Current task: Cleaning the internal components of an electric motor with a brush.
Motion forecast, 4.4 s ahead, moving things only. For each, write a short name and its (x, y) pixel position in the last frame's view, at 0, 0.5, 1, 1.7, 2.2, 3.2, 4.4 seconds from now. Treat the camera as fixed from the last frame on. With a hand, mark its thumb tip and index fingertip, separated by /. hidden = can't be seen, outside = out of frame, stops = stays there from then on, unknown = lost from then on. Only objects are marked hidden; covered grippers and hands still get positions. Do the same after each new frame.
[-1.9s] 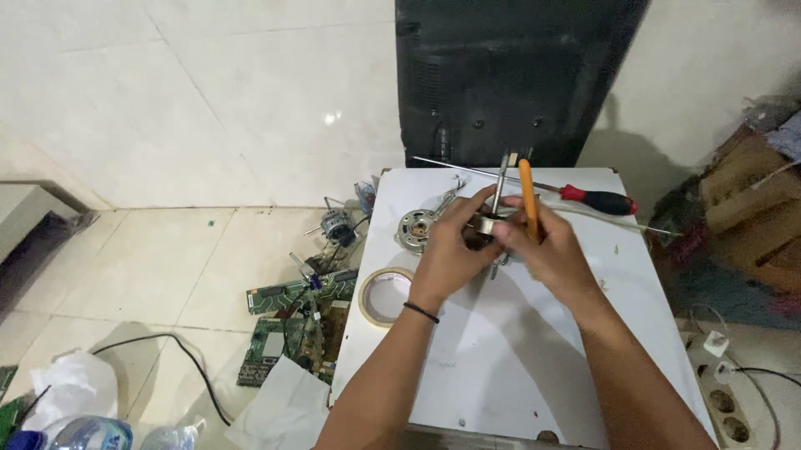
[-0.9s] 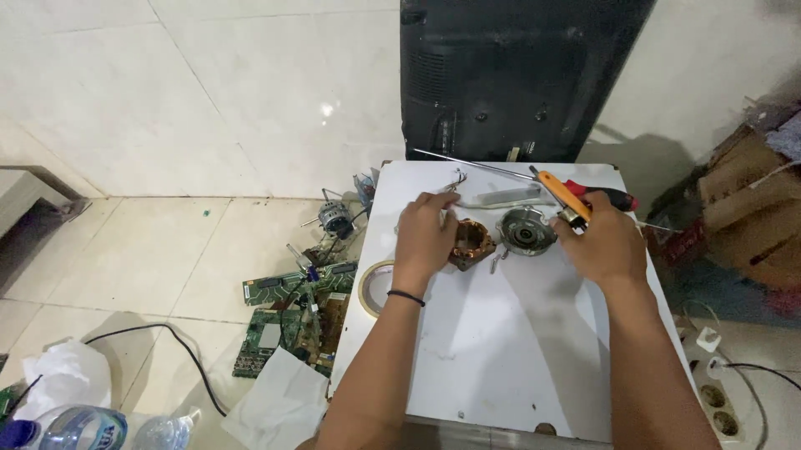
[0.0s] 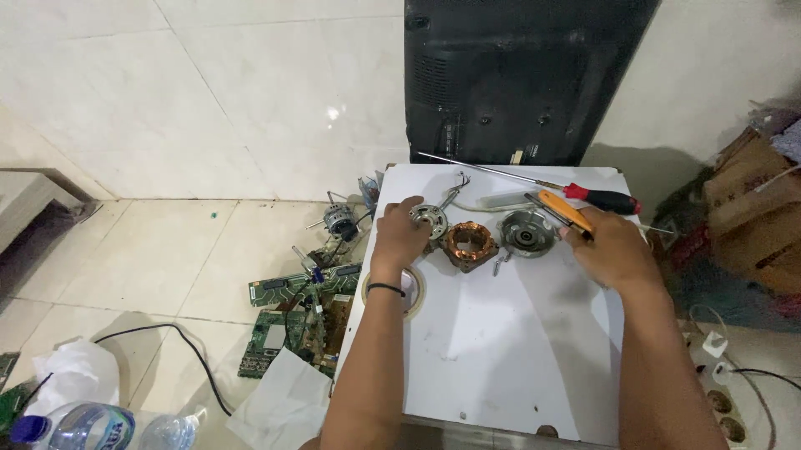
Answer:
orange-handled paintbrush: (572, 215) (580, 206) (600, 204) (577, 211) stops
small brass-colored motor part: hidden hidden (462, 222) (480, 226) (485, 226) (490, 230) (492, 233)
left hand: (423, 228)/(422, 202) (418, 231)/(418, 227) (472, 224)/(471, 212) (485, 236)/(477, 222) (485, 233)/(479, 221) (487, 237)/(482, 228) (488, 245)/(487, 223)
right hand: (568, 232)/(580, 210) (566, 216)/(588, 225) (581, 186)/(561, 197) (556, 193)/(540, 192) (559, 197)/(535, 214) (551, 206)/(528, 214) (550, 197)/(532, 201)

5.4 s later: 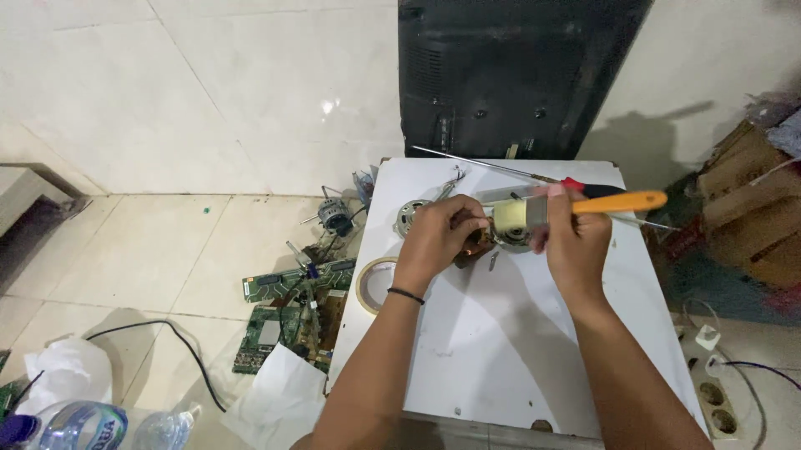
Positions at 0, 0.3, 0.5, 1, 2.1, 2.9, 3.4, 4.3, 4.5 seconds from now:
orange-handled paintbrush: (576, 207) (569, 206) (574, 204) (549, 203) (566, 203) (524, 211) (516, 226) (522, 214) (521, 223)
silver motor end cover with protruding rod: (411, 217) (411, 217) (411, 217) (411, 217) (425, 217) (428, 198) (453, 205) (448, 204) (456, 210)
small brass-colored motor part: (487, 226) (485, 226) (487, 224) (488, 215) (501, 270) stops
left hand: (484, 228)/(483, 220) (484, 225)/(481, 218) (483, 227)/(482, 218) (485, 221)/(482, 210) (435, 237)/(416, 196) (413, 170)/(427, 179) (426, 186)/(438, 174) (421, 190)/(436, 180) (434, 187)/(450, 175)
right hand: (556, 189)/(531, 203) (550, 189)/(532, 211) (554, 186)/(535, 176) (516, 207)/(513, 204) (546, 194)/(525, 205) (505, 212)/(503, 194) (495, 218)/(496, 256) (514, 212)/(503, 206) (508, 210)/(495, 247)

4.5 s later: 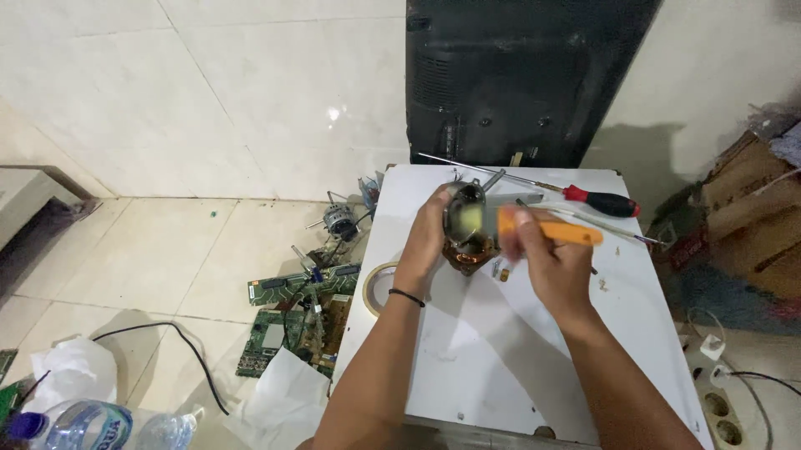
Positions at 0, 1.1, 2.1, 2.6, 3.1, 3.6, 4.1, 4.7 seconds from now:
orange-handled paintbrush: (527, 226) (528, 215) (536, 209) (537, 212) (525, 233) (522, 230) (523, 232) (532, 223)
left hand: (441, 191)/(457, 179) (454, 207)/(474, 181) (451, 212)/(463, 176) (452, 215)/(466, 176) (452, 209)/(475, 180) (441, 193)/(468, 179) (444, 188)/(469, 183) (456, 190)/(476, 182)
right hand: (514, 213)/(500, 250) (523, 214)/(508, 197) (541, 201)/(521, 190) (539, 206)/(522, 198) (520, 226)/(505, 223) (521, 218)/(500, 221) (509, 220)/(504, 242) (523, 217)/(510, 209)

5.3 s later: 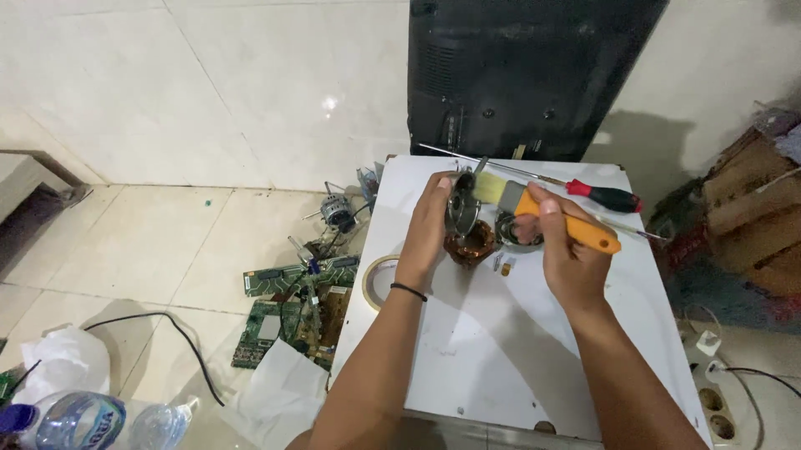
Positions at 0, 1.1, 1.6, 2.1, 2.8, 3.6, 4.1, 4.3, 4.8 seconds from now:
orange-handled paintbrush: (546, 211) (518, 237) (511, 238) (515, 239) (522, 222) (519, 229) (525, 225) (537, 219) (529, 218)
left hand: (443, 180)/(462, 174) (443, 179)/(471, 180) (441, 180)/(470, 183) (447, 178)/(472, 177) (448, 183)/(472, 183) (437, 184)/(468, 183) (440, 183)/(473, 185) (446, 180)/(470, 181) (441, 175)/(442, 178)
right hand: (544, 203)/(528, 188) (496, 222)/(490, 211) (497, 222)/(489, 228) (509, 225)/(499, 244) (515, 208)/(506, 215) (506, 216)/(494, 243) (513, 210)/(498, 222) (526, 205)/(510, 207) (516, 208)/(502, 210)

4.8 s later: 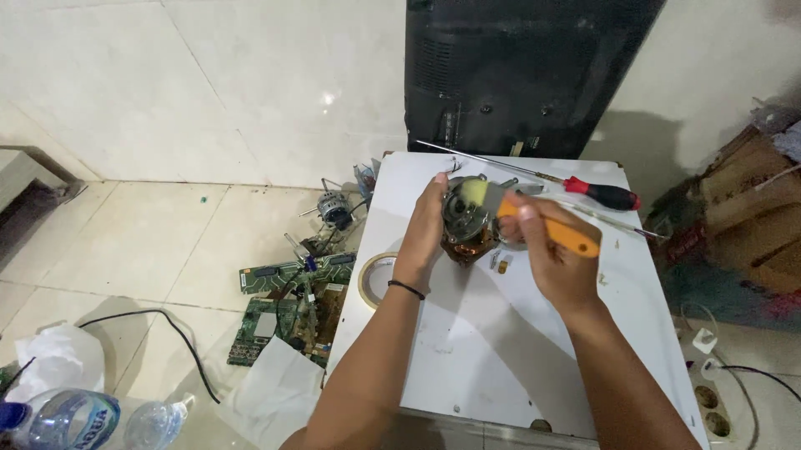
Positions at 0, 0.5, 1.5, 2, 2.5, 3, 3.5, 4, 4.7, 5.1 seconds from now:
orange-handled paintbrush: (529, 215) (538, 221) (545, 214) (549, 202) (556, 204) (547, 210) (552, 204) (559, 201) (544, 214) (557, 205)
left hand: (441, 170)/(441, 173) (447, 176)/(471, 182) (441, 171)/(452, 166) (505, 239)/(467, 167) (502, 235)/(467, 163) (497, 244)/(464, 158) (492, 238)/(459, 156) (497, 236)/(461, 159) (489, 236)/(472, 167) (497, 249)/(482, 174)
right hand: (517, 205)/(502, 207) (534, 204)/(518, 228) (547, 197)/(528, 200) (523, 204)/(518, 197) (537, 205)/(532, 196) (525, 208)/(516, 197) (531, 200)/(523, 192) (542, 201)/(531, 193) (545, 200)/(535, 202) (531, 200)/(526, 184)

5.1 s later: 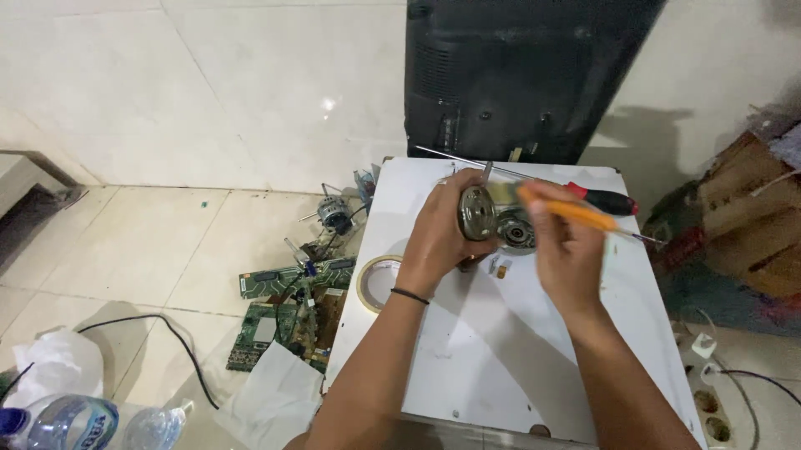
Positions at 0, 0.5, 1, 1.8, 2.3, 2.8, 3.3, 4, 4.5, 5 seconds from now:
orange-handled paintbrush: (553, 206) (560, 205) (559, 204) (558, 201) (576, 200) (536, 220) (556, 206) (539, 225) (506, 237) (553, 212)
silver motor end cover with protruding rod: (476, 212) (470, 207) (473, 211) (470, 207) (468, 204) (492, 216) (481, 207) (460, 194) (463, 192) (471, 191)
left hand: (495, 250)/(479, 177) (497, 241)/(473, 168) (497, 245)/(479, 172) (498, 239)/(472, 167) (500, 234)/(467, 164) (519, 253)/(490, 177) (492, 213)/(479, 182) (452, 183)/(443, 176) (451, 187)/(444, 176) (463, 188)/(463, 175)
right hand: (527, 202)/(523, 186) (542, 203)/(535, 191) (542, 197)/(532, 186) (546, 196)/(535, 187) (586, 176)/(566, 187) (511, 204)/(509, 213) (548, 188)/(527, 186) (509, 218)/(503, 207) (481, 235)/(469, 228) (529, 205)/(533, 180)

